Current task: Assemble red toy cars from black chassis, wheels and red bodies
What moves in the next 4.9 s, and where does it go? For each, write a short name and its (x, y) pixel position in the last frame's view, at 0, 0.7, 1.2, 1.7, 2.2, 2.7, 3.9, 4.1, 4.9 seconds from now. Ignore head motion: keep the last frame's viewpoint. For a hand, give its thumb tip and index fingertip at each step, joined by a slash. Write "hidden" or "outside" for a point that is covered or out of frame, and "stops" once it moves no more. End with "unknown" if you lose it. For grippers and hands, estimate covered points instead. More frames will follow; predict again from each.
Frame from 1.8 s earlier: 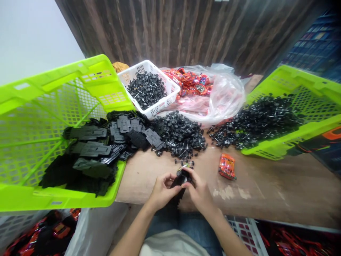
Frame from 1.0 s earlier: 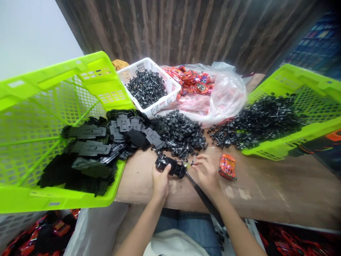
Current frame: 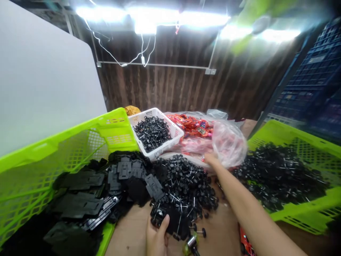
black car chassis: (170, 221) (173, 231) outside outside outside hidden hidden outside outside
black wheel axle: (180, 222) (181, 241) hidden hidden hidden hidden hidden hidden hidden
left hand: (168, 214)/(160, 208) (172, 225)/(163, 215) (191, 251)/(184, 233) outside/(192, 243) outside/(193, 252) outside outside outside outside

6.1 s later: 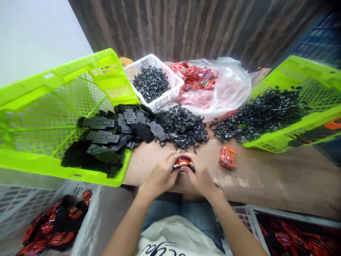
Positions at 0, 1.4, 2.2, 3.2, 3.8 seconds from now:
red toy car body: (183, 163) (244, 161) stops
black car chassis: hidden (165, 157) (181, 170) stops
black wheel axle unit: hidden (227, 131) (203, 160) (183, 158) (184, 160)
left hand: (178, 169)/(185, 156) (164, 152)/(169, 143) (184, 166)/(181, 163) stops
right hand: (185, 166)/(183, 156) (225, 136)/(220, 132) (201, 161)/(200, 155) (187, 163)/(184, 156) (186, 161)/(185, 156)

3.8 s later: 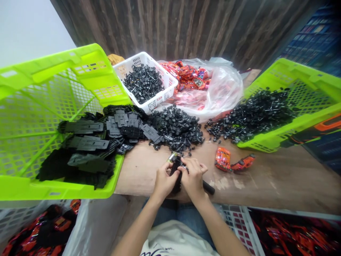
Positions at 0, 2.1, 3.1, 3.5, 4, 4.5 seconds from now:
black car chassis: (176, 174) (164, 156) (173, 167) (177, 168) (178, 167) hidden
red toy car body: hidden (197, 89) (189, 170) (184, 169) (186, 168) (183, 177)
black wheel axle unit: (180, 165) (157, 150) (170, 157) hidden hidden hidden
left hand: (181, 171)/(178, 168) (163, 152)/(158, 151) (172, 164)/(168, 159) (181, 171)/(179, 163) (179, 168)/(179, 164) (186, 176)/(182, 165)
right hand: (182, 166)/(180, 161) (196, 89)/(198, 87) (182, 169)/(197, 152) (179, 172)/(190, 158) (180, 172)/(190, 157) (186, 172)/(183, 161)

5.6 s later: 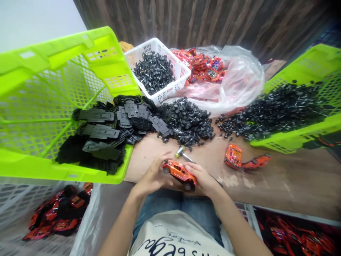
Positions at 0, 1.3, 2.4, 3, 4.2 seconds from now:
black car chassis: (178, 178) hidden (178, 172) hidden (177, 169)
red toy car body: (180, 172) (177, 175) hidden (190, 167) (180, 165)
small black-handled hammer: (191, 161) (191, 161) (218, 186) (207, 170) (211, 176)
left hand: (175, 180)/(173, 160) (177, 175)/(175, 174) (174, 165)/(171, 162) (187, 168)/(191, 152) (175, 169)/(177, 163)
right hand: (184, 165)/(179, 166) (182, 177)/(177, 174) (219, 205)/(211, 207) (208, 176)/(209, 165) (186, 170)/(185, 169)

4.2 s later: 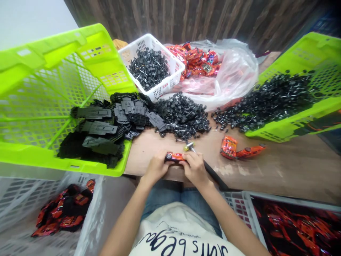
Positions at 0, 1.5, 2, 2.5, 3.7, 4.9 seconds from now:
red toy car body: (175, 156) (237, 158) (231, 155) stops
black car chassis: hidden hidden (153, 105) (174, 148) (177, 155) (180, 158)
black wheel axle unit: hidden hidden hidden hidden (201, 149) (183, 147)
left hand: (172, 162)/(174, 155) (151, 130)/(151, 116) (153, 112)/(153, 110) (172, 147)/(169, 146) (183, 153)/(178, 147) (185, 156)/(183, 153)
right hand: (181, 161)/(181, 160) (234, 167)/(233, 162) (226, 132)/(224, 130) (212, 136)/(208, 136) (203, 148)/(200, 145) (187, 151)/(183, 145)

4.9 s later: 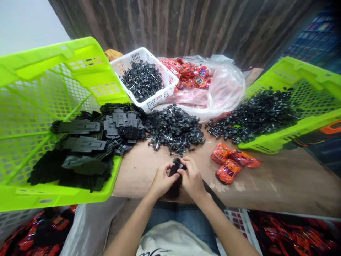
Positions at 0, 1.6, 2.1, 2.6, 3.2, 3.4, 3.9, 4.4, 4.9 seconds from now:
black car chassis: (175, 176) (169, 152) (171, 155) (172, 158) (167, 164) (173, 169) (179, 170) (177, 172) hidden
red toy car body: hidden hidden hidden (194, 94) (194, 168) (198, 169) (186, 170) stops
black wheel axle unit: (178, 164) (160, 150) (162, 151) (163, 152) (161, 155) (169, 159) hidden hidden hidden
left hand: (181, 174)/(179, 170) (169, 150)/(163, 147) unknown
right hand: (183, 169)/(179, 162) (184, 136)/(183, 133) unknown

